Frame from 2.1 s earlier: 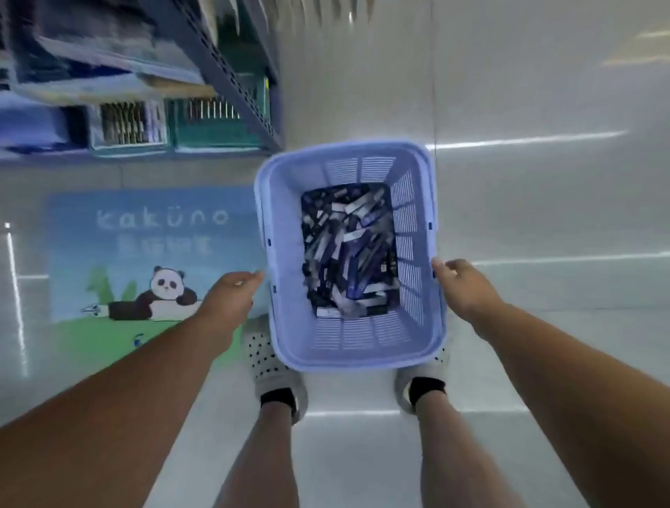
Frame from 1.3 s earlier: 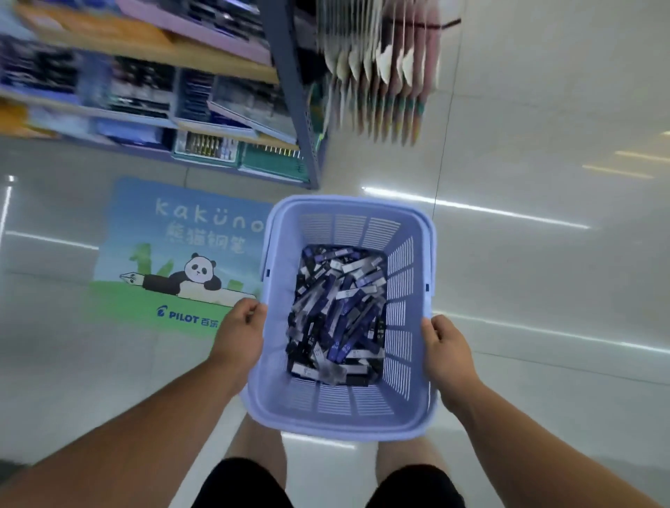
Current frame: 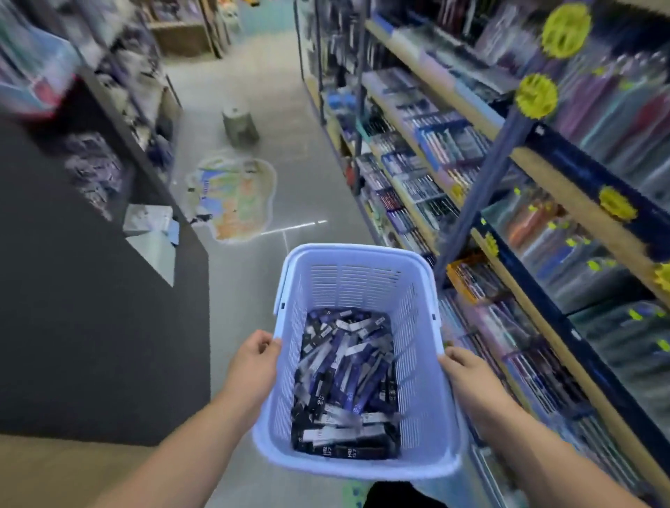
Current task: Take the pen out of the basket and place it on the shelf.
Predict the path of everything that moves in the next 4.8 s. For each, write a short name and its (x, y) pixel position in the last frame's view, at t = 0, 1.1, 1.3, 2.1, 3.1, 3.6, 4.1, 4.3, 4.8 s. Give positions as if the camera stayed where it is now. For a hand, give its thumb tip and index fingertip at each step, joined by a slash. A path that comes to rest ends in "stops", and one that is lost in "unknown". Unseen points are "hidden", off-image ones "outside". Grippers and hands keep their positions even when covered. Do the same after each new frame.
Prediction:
light blue plastic basket: (356, 361) (230, 106) (219, 89) (191, 42) (180, 18) (163, 20) (163, 33) (164, 41) (181, 72)
left hand: (276, 337)/(278, 351) (186, 105)/(189, 112) (179, 87)/(183, 94) (160, 41)/(163, 48) (159, 19)/(158, 18) (143, 17)/(141, 16) (142, 30)/(139, 26) (144, 44)/(142, 39) (175, 83)/(180, 88)
right hand: (433, 356)/(435, 375) (270, 97)/(267, 101) (258, 81)/(255, 84) (218, 35)/(216, 37) (201, 13)/(202, 17) (179, 9)/(186, 12) (169, 26)/(165, 25) (168, 36)/(162, 36) (180, 61)/(177, 62)

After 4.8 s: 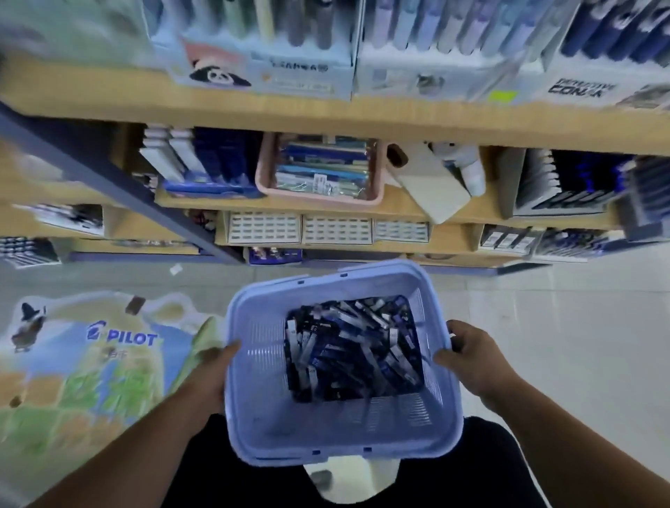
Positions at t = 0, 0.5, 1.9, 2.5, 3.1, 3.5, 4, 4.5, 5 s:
light blue plastic basket: (343, 363) (334, 334) (316, 298) (326, 318) (330, 318) (333, 317) (330, 317) (324, 314) (316, 308)
left hand: (244, 344)/(242, 353) (258, 323)/(254, 325) (242, 316)/(245, 316) (240, 305)/(242, 312) stops
right hand: (440, 360)/(432, 349) (395, 333)/(395, 319) (338, 325)/(343, 304) (305, 310)/(322, 285) (290, 327)/(309, 290) (298, 320)/(308, 300) (307, 321)/(311, 308) (313, 327)/(315, 314) (311, 323)/(311, 310)

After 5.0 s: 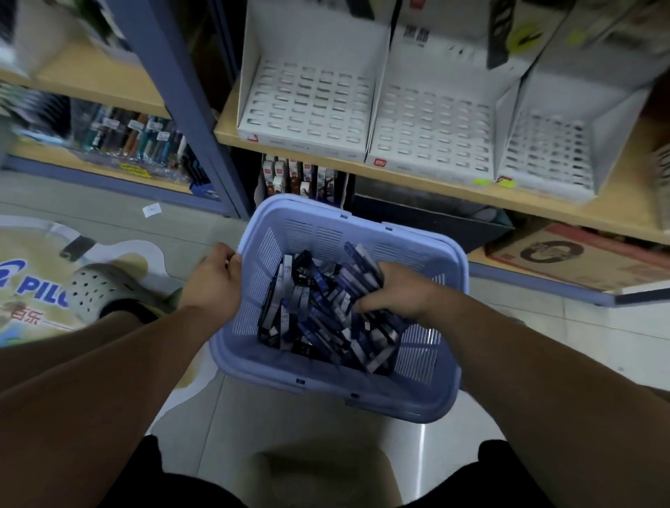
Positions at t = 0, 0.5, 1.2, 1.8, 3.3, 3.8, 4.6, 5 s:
bunch of pencil lead cases: (364, 278) (390, 260) (392, 223) (400, 241) (454, 217) (456, 217) (472, 224) (468, 219)
blue pencil lead case: hidden hidden hidden (338, 134) (412, 53) (412, 64) (409, 84) (409, 84)
white slotted display box: (438, 110) (438, 110) (438, 110) (438, 110) (438, 110) (438, 110) (435, 114) (444, 129)
left hand: (236, 254)/(231, 263) (346, 192)/(360, 205) (370, 158)/(379, 142) (316, 138)/(329, 113) (391, 57)/(394, 56) (394, 64)/(403, 60) (372, 116)/(369, 119) (378, 125)/(367, 118)
right hand: (355, 309)/(353, 289) (393, 331)/(367, 277) (368, 260)/(357, 218) (365, 241)/(355, 218) (425, 199)/(426, 192) (429, 199)/(427, 194) (444, 203)/(447, 196) (440, 198)/(439, 190)

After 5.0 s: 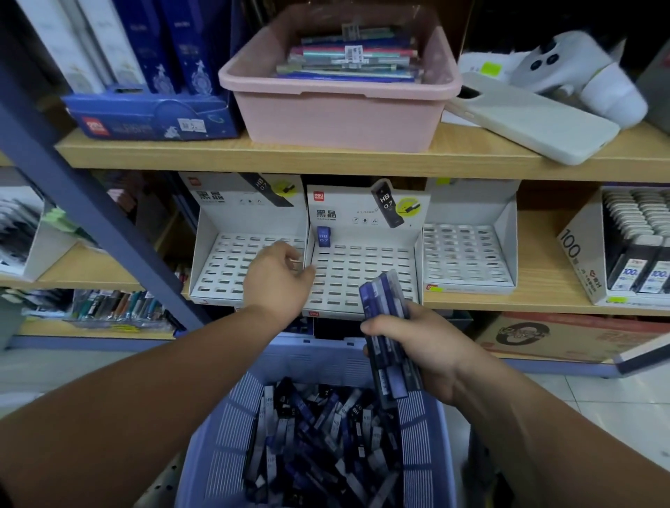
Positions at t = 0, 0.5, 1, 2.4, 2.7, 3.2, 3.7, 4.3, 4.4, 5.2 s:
bunch of pencil lead cases: (389, 337) (362, 342) (328, 328) (327, 302) (331, 305) (331, 305) (329, 307) (327, 308) (327, 309) (324, 298)
blue pencil lead case: hidden hidden (289, 323) (186, 293) (179, 239) (205, 234) (206, 234) (211, 236) (210, 235) (210, 230)
white slotted display box: (249, 245) (249, 245) (249, 245) (259, 259) (257, 256) (257, 256) (257, 256) (257, 256) (257, 256) (260, 252)
left hand: (310, 264)/(300, 261) (353, 290)/(345, 298) (284, 293)/(293, 293) (191, 271)/(196, 265) (173, 232)/(178, 221) (199, 230)/(210, 220) (197, 222)/(207, 211) (199, 230)/(216, 219) (197, 230)/(212, 212) (211, 259)/(208, 206)
right hand: (359, 324)/(361, 315) (326, 326)/(325, 312) (295, 315)/(293, 306) (304, 296)/(307, 289) (307, 300)/(311, 292) (308, 298)/(309, 287) (306, 299)/(308, 285) (304, 302)/(306, 290) (303, 302)/(305, 290) (300, 288)/(301, 273)

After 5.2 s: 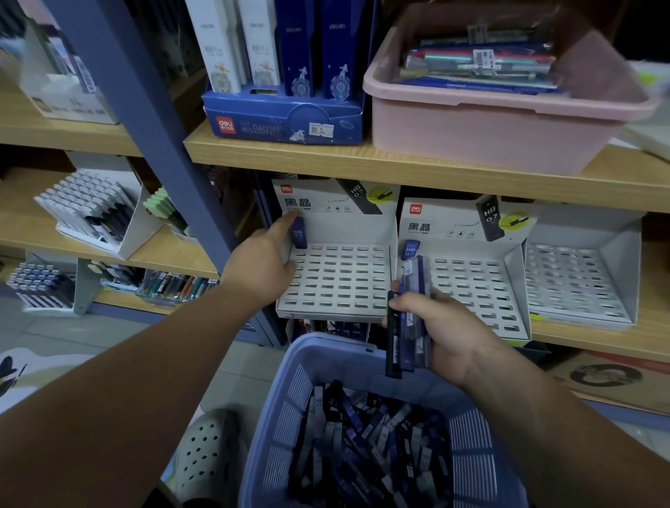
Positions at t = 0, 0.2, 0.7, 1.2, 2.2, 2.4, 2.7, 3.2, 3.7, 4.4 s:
bunch of pencil lead cases: (409, 314) (400, 304) (402, 305) (410, 308) (423, 312) (428, 312) (426, 313) (426, 311) (414, 303) (413, 302)
black pencil lead case: (394, 335) (383, 328) (371, 325) (381, 329) (314, 224) (313, 231) stops
translucent grey pencil lead case: hidden hidden (407, 283) (413, 288) (423, 296) (429, 297) (427, 297) (428, 294) (413, 285) (388, 278)
blue pencil lead case: hidden hidden (391, 327) (398, 327) (409, 327) (415, 326) (413, 327) (414, 325) (400, 330) (399, 326)
left hand: (289, 258)/(292, 206) (317, 261)/(313, 258) (370, 344)/(371, 326) (379, 316)/(393, 280) (301, 221)/(305, 212) (300, 222)/(307, 215) (298, 222)/(304, 213) (295, 227)/(315, 207) (393, 269)/(396, 290) (377, 254)/(388, 239)
right hand: (386, 302)/(384, 285) (380, 295)/(378, 277) (380, 296)/(379, 285) (383, 301)/(383, 288) (397, 299)/(400, 293) (403, 298)/(404, 293) (402, 301)/(403, 299) (402, 297)/(402, 292) (388, 280)/(387, 274) (385, 277)/(386, 272)

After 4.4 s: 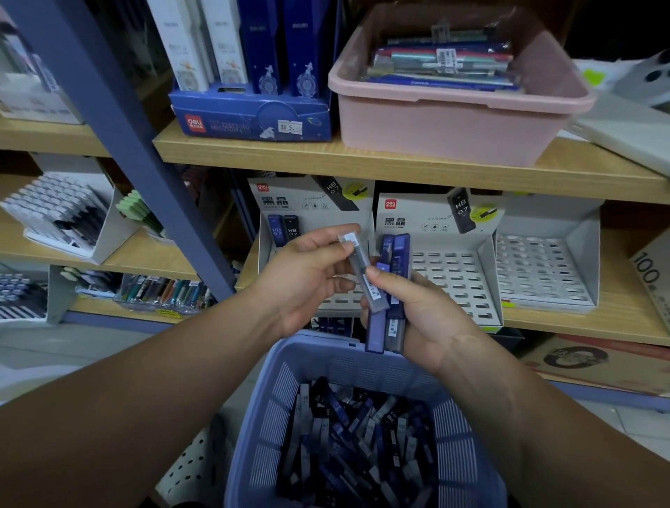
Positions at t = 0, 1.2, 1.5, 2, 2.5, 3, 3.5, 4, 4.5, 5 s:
bunch of pencil lead cases: (388, 293) (401, 299) (403, 299) (407, 300) (389, 293) (371, 311) (370, 302) (374, 302) (384, 306) (387, 305)
translucent grey pencil lead case: (363, 271) (304, 229) stops
blue pencil lead case: (376, 317) (387, 309) (391, 308) (395, 310) (378, 306) (347, 315) (296, 259) (275, 237) stops
left hand: (353, 248)/(364, 234) (295, 222)/(293, 220) (294, 220)/(298, 214) (298, 222)/(309, 210) (362, 260)/(371, 269) (335, 275)/(337, 281) (283, 242)/(284, 231) (263, 229)/(271, 219) (264, 217)/(270, 207) (267, 224)/(277, 216)
right hand: (361, 271)/(362, 266) (375, 278)/(373, 279) (377, 277)/(376, 277) (381, 279)/(382, 277) (363, 273)/(364, 269) (328, 292)/(331, 285) (335, 288)/(339, 285) (340, 287)/(344, 284) (348, 289)/(353, 285) (351, 288)/(355, 284)

